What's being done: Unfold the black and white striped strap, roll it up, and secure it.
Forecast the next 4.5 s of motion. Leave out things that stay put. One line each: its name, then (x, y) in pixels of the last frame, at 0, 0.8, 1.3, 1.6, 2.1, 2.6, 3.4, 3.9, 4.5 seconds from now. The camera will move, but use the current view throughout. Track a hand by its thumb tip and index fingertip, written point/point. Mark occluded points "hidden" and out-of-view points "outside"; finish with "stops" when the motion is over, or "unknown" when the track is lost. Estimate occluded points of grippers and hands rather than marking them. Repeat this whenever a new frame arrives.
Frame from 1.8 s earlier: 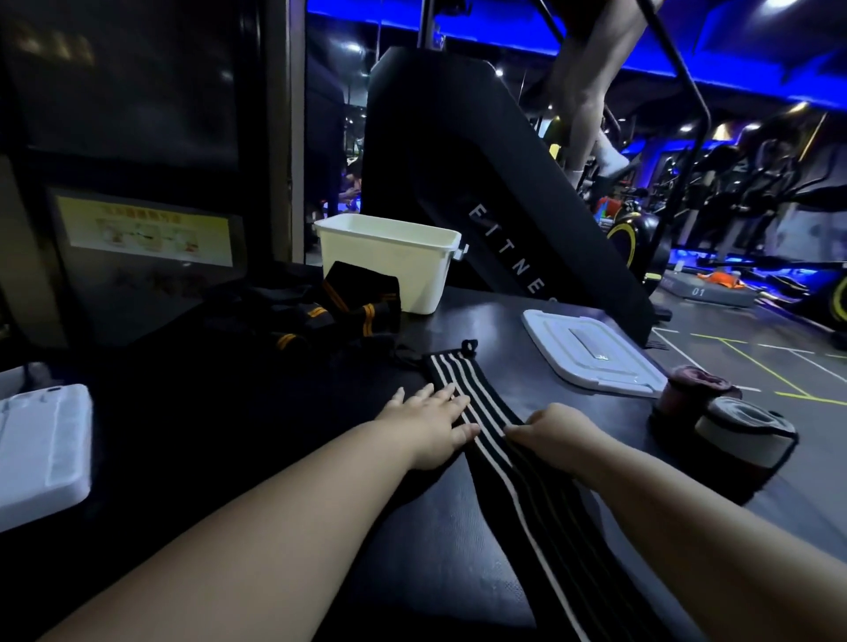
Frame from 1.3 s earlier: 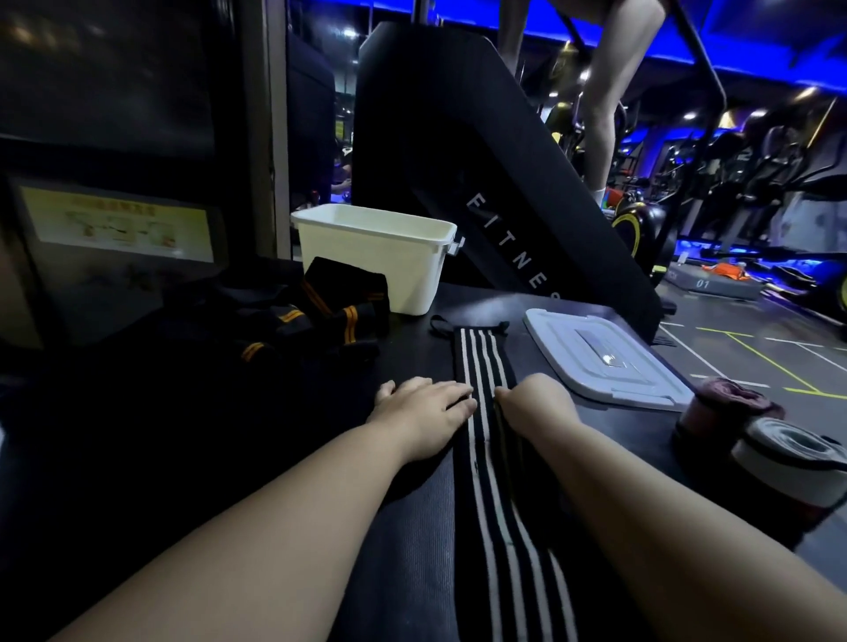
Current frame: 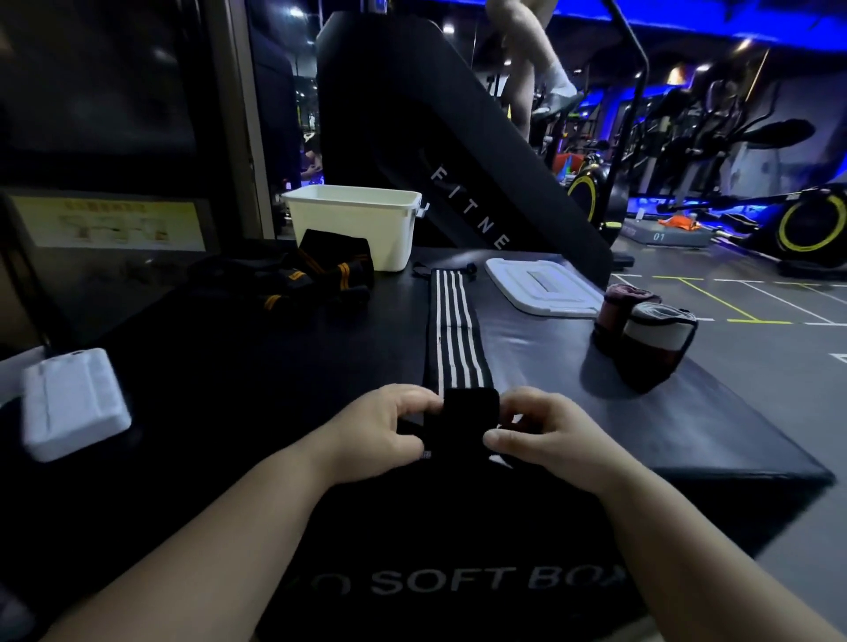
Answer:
left hand: (424, 447)/(462, 423) (455, 435)/(444, 458) (455, 421)/(428, 448) (454, 423)/(433, 447) (465, 434)/(442, 434) (461, 432)/(457, 438) (462, 415)/(447, 415) (460, 411)/(453, 418) (460, 393)/(435, 410)
right hand: (480, 439)/(488, 429) (476, 436)/(478, 426) (476, 467)/(482, 426) (470, 482)/(467, 436) (469, 461)/(469, 447) (475, 439)/(476, 422) (474, 449)/(465, 423) (476, 414)/(484, 404) (477, 402)/(482, 409)

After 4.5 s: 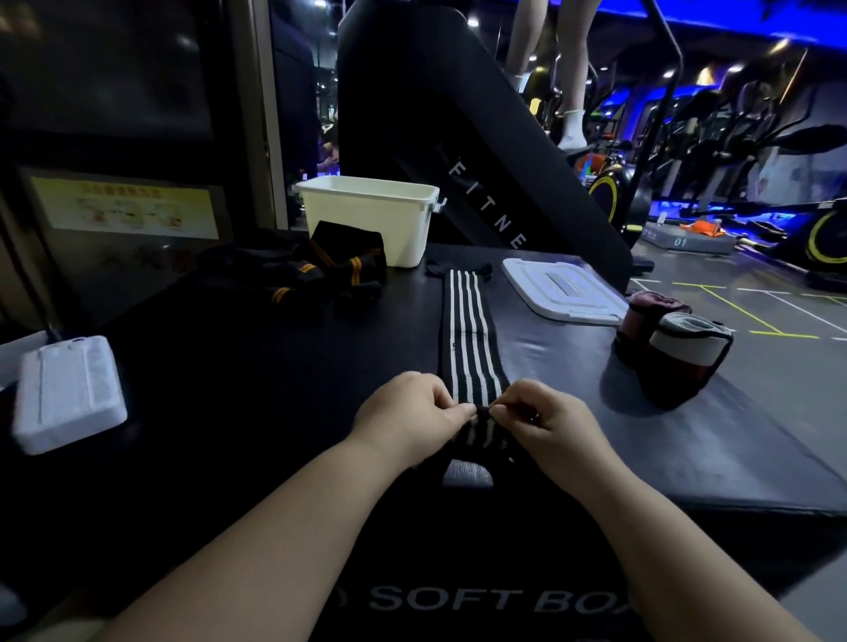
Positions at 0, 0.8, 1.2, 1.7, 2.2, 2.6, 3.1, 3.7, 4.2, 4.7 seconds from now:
left hand: (473, 401)/(446, 418) (478, 438)/(478, 405) (476, 435)/(475, 404) (470, 405)/(467, 405) (471, 390)/(447, 419) (468, 398)/(463, 387) (472, 428)/(469, 381) (467, 401)/(465, 381) (474, 396)/(473, 389) (474, 413)/(479, 399)
right hand: (491, 411)/(497, 420) (488, 436)/(481, 406) (489, 436)/(481, 401) (495, 400)/(486, 403) (495, 407)/(495, 405) (494, 395)/(489, 396) (497, 400)/(496, 395) (500, 409)/(502, 407) (504, 401)/(519, 421) (502, 397)/(519, 430)

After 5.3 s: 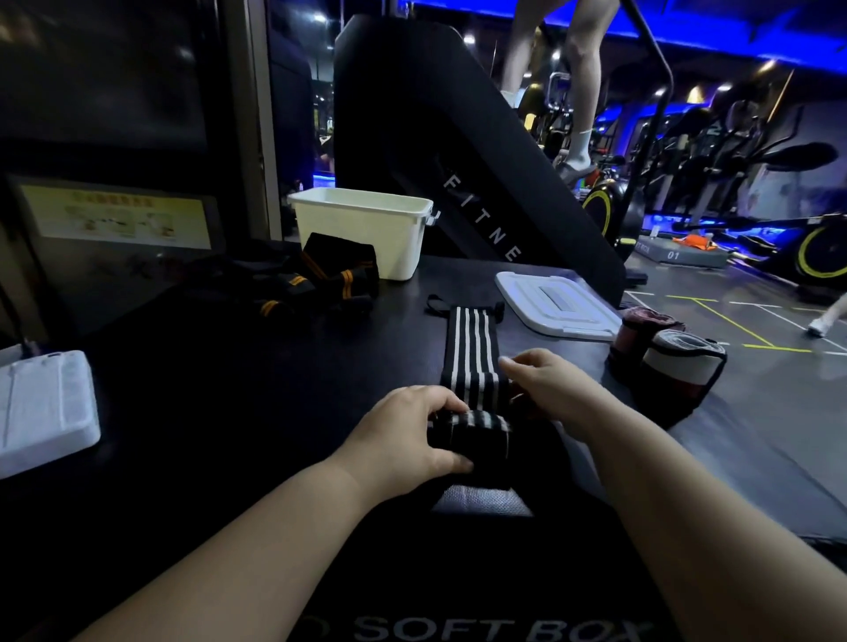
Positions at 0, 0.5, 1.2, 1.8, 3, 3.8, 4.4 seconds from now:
left hand: (473, 464)/(473, 410) (474, 456)/(471, 411) (478, 454)/(473, 414) (479, 456)/(470, 415) (483, 411)/(461, 421) (465, 385)/(454, 400) (465, 399)/(467, 400)
right hand: (495, 358)/(502, 382) (472, 373)/(481, 363) (477, 367)/(472, 346) (464, 367)/(472, 341) (497, 435)/(500, 405) (495, 396)/(493, 397) (494, 406)/(499, 404)

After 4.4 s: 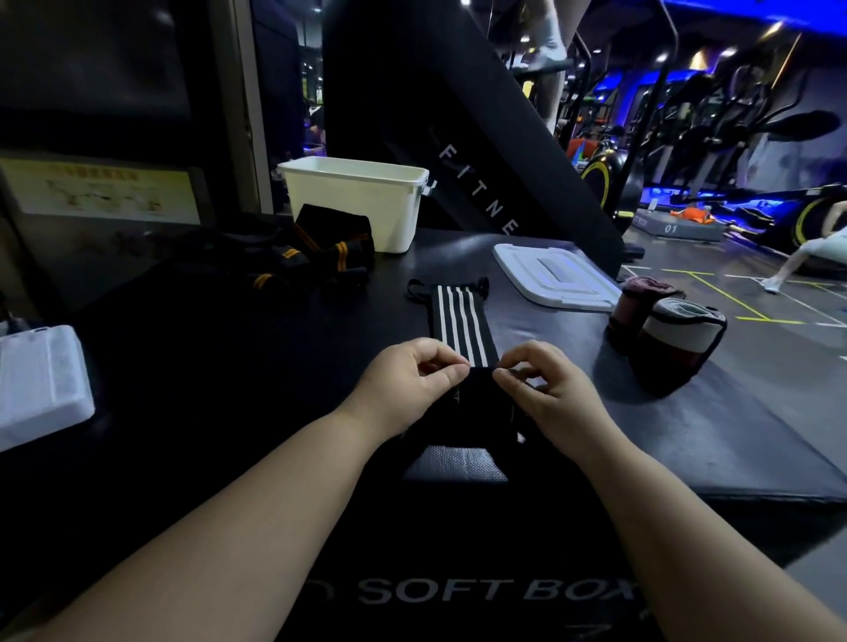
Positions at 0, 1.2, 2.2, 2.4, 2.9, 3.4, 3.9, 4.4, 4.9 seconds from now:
black and white striped strap: (472, 361) (470, 369) (475, 366) (475, 369) (473, 370) (472, 373) (477, 374) (479, 376) (477, 384)
left hand: (464, 368)/(467, 370) (469, 383)/(463, 364) (461, 359)/(456, 355) (463, 357)/(459, 367) (471, 387)/(465, 355) (474, 401)/(460, 362) (468, 364)/(438, 395) (474, 375)/(451, 342) (464, 361)/(445, 389)
right hand: (494, 375)/(499, 373) (489, 385)/(492, 389) (493, 365)/(491, 370) (495, 368)/(496, 360) (496, 364)/(491, 366) (501, 422)/(489, 364) (489, 400)/(491, 375) (498, 371)/(483, 354) (495, 360)/(496, 385)

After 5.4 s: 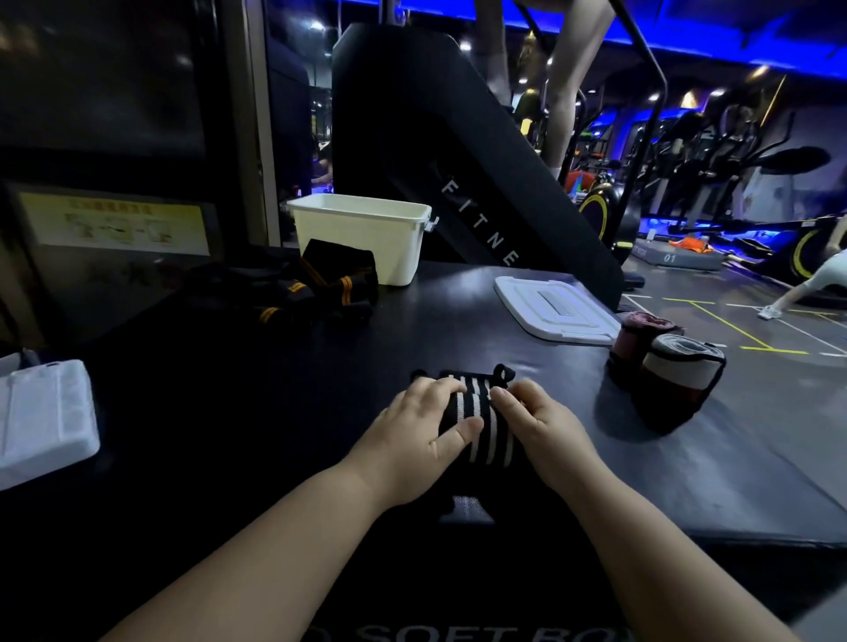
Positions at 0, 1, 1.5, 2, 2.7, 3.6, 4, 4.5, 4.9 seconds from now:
black and white striped strap: (478, 420) (477, 420) (479, 429) (481, 425) (481, 416) (453, 400) (457, 395) stops
left hand: (475, 418)/(464, 383) (469, 395)/(459, 400) (463, 393)/(452, 386) (470, 408)/(451, 372) (473, 400)/(413, 355) (445, 353)/(444, 360) (452, 347)/(446, 357) (452, 357)/(452, 362) (463, 373)/(457, 362)
right hand: (492, 391)/(501, 411) (494, 419)/(491, 393) (498, 393)/(504, 428) (495, 389)/(486, 388) (493, 415)/(504, 369) (475, 353)/(465, 375) (469, 358)/(465, 338) (470, 358)/(448, 355) (473, 335)/(445, 335)

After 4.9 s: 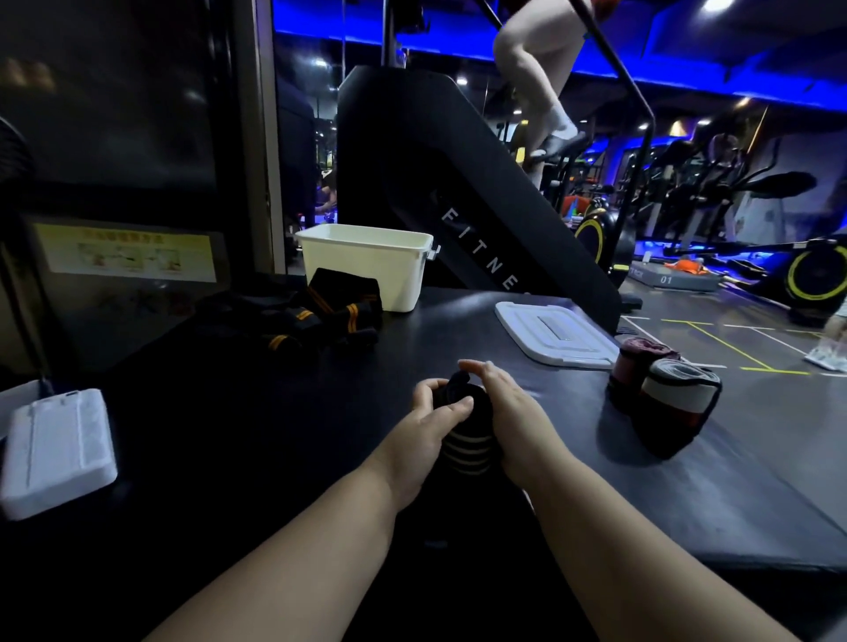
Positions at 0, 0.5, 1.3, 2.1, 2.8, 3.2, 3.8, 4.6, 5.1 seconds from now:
left hand: (469, 400)/(463, 389) (471, 408)/(458, 375) (488, 463)/(481, 409) (487, 448)/(471, 387) (474, 432)/(468, 379) (475, 415)/(460, 382) (463, 414)/(452, 379) (454, 405)/(443, 377) (461, 416)/(454, 381)
right hand: (478, 363)/(451, 362) (470, 373)/(463, 381) (475, 391)/(461, 380) (497, 401)/(491, 398) (495, 420)/(504, 424) (482, 419)/(491, 423) (478, 428)/(488, 425) (480, 423)/(481, 411) (475, 430)/(485, 411)

